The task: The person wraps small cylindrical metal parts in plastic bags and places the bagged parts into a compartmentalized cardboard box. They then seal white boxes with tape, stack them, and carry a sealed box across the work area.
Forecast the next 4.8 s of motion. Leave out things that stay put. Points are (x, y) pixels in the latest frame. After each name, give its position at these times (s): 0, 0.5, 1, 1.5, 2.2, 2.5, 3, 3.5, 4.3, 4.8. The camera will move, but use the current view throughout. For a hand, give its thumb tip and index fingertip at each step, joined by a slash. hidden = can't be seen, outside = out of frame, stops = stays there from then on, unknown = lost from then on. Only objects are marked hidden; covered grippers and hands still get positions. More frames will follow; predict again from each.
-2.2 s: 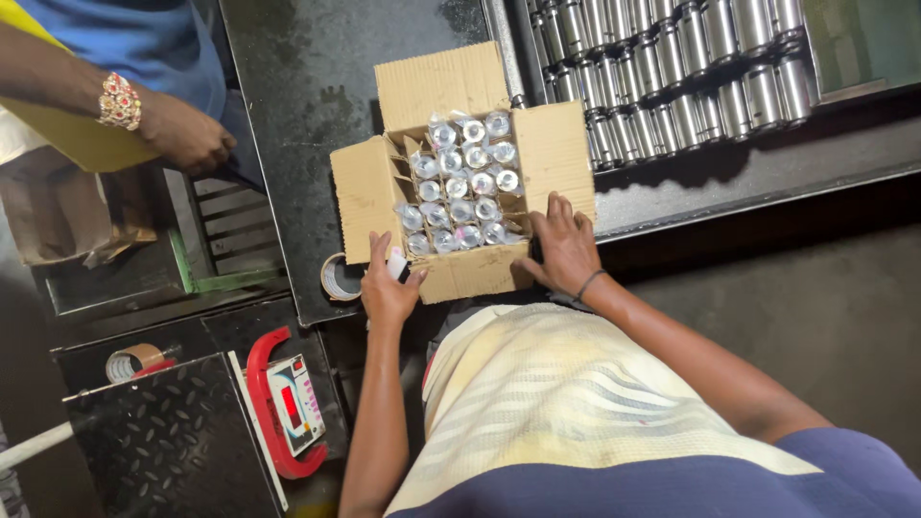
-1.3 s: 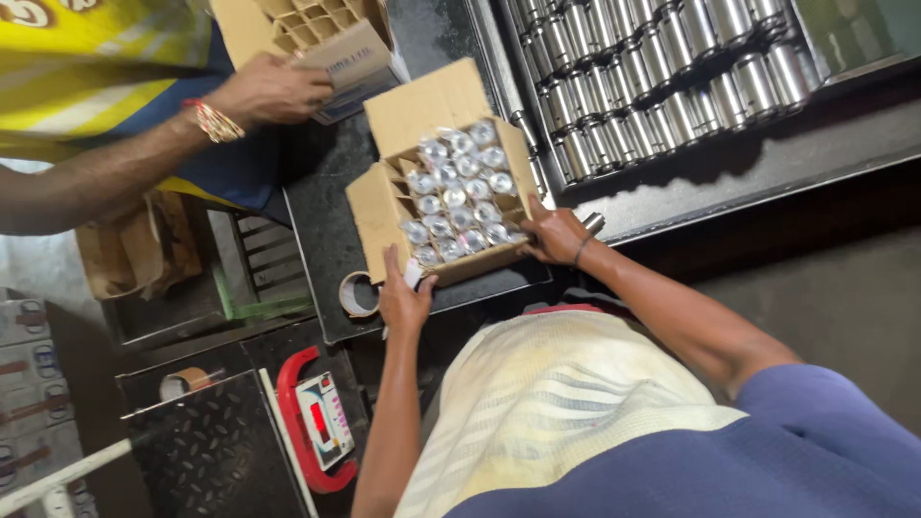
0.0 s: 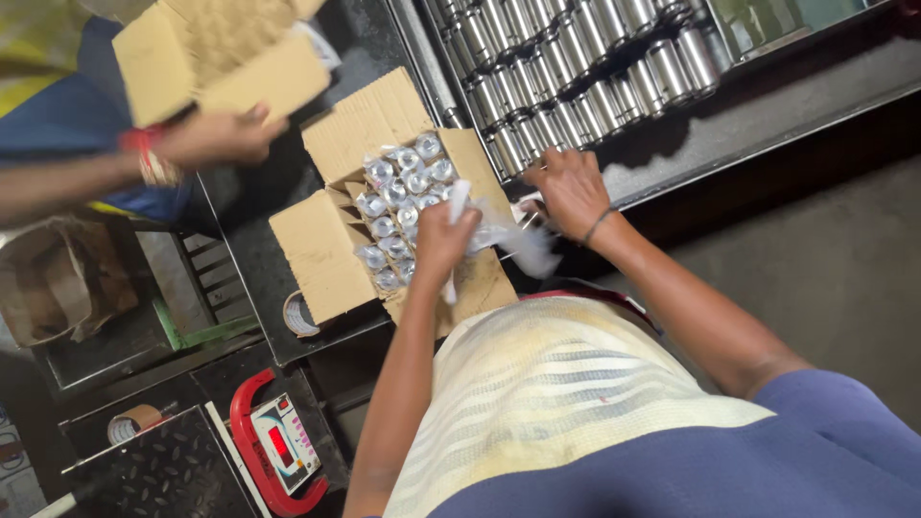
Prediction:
bundle of plastic bags: (456, 209) (438, 218) (447, 225) (452, 222) (426, 276) (419, 277) (435, 208) (413, 213) (414, 235) (393, 286)
cylindrical metal part: hidden (597, 103) (485, 218) hidden hidden hidden hidden hidden hidden hidden
cylindrical metal part: hidden hidden hidden hidden hidden hidden hidden (666, 54) (448, 207) hidden
clear plastic bag: (515, 242) (477, 206) (498, 242) hidden hidden hidden hidden hidden hidden hidden
clear plastic bag: hidden hidden hidden hidden hidden hidden (462, 233) (448, 216) (452, 229) hidden
left hand: (478, 212)/(468, 209) (456, 216)/(447, 218) (462, 204)/(471, 207) (467, 237)/(442, 209) (425, 253)/(435, 242) (417, 251)/(423, 244) (451, 216)/(452, 218) (431, 213)/(422, 212) (427, 208)/(433, 212) (384, 249)/(392, 258)
right hand: (516, 202)/(521, 179) (588, 126)/(622, 121) (501, 211)/(483, 216) (481, 223)/(474, 216) (473, 241)/(464, 225) (455, 242)/(456, 233) (487, 206)/(493, 185) (623, 79)/(629, 69) (462, 213)/(460, 192) (451, 235)/(463, 224)

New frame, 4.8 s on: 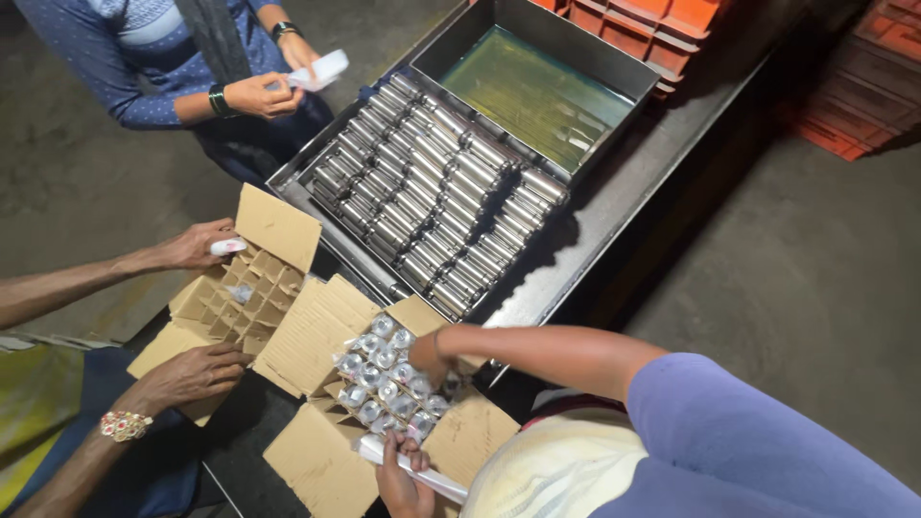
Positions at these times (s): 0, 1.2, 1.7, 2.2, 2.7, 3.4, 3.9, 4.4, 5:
bundle of plastic bags: (410, 468) (400, 387) (435, 378) (403, 490) (414, 476) (402, 421) (399, 363) (410, 360) (398, 448)
cylindrical metal part: hidden (534, 208) (442, 355) (359, 411) (359, 409) hidden hidden hidden hidden
cylindrical metal part: hidden hidden hidden hidden hidden hidden (506, 217) (477, 300) (435, 417)
clear plastic bag: hidden (429, 372) (445, 368) (361, 415) (362, 410) hidden hidden hidden hidden
clear plastic bag: hidden hidden hidden hidden hidden (422, 371) (426, 358) (434, 347) (428, 417)
left hand: (388, 434)/(398, 439) (416, 376)/(418, 396) (431, 375)/(438, 370) (373, 469)/(388, 470) (385, 449)/(393, 442) (395, 387)/(398, 384) (412, 372)/(406, 373) (421, 358)/(414, 359) (371, 421)/(378, 414)
right hand: (442, 392)/(448, 377) (524, 229)/(536, 208) (451, 358)/(442, 355) (350, 416)/(347, 403) (378, 418)/(345, 412) (419, 352)/(421, 348) (489, 257)/(475, 206) unknown

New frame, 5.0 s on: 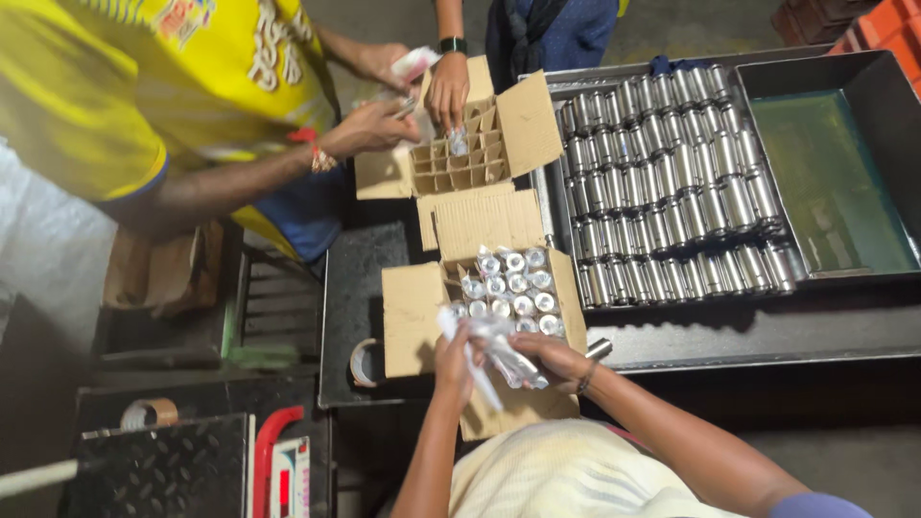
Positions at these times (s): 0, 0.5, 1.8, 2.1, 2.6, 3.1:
bundle of plastic bags: (468, 357) (436, 403) (501, 317) (493, 316) (525, 318) (472, 365)
cylindrical metal part: (515, 363) (440, 291) hidden hidden hidden hidden
cylindrical metal part: hidden hidden hidden hidden (670, 273) (521, 370)
clear plastic bag: (508, 357) (440, 290) hidden hidden hidden hidden
clear plastic bag: hidden hidden (526, 340) (525, 323) (551, 315) (511, 360)
left hand: (466, 321)/(472, 320) (426, 364)/(432, 374) (508, 322)/(504, 323) (512, 318)/(503, 326) (535, 314)/(528, 319) (471, 329)/(479, 341)
right hand: (512, 326)/(501, 330) (439, 296)/(444, 282) (557, 325)/(559, 309) (631, 298)/(652, 262) (677, 281)/(679, 301) (513, 342)/(503, 339)

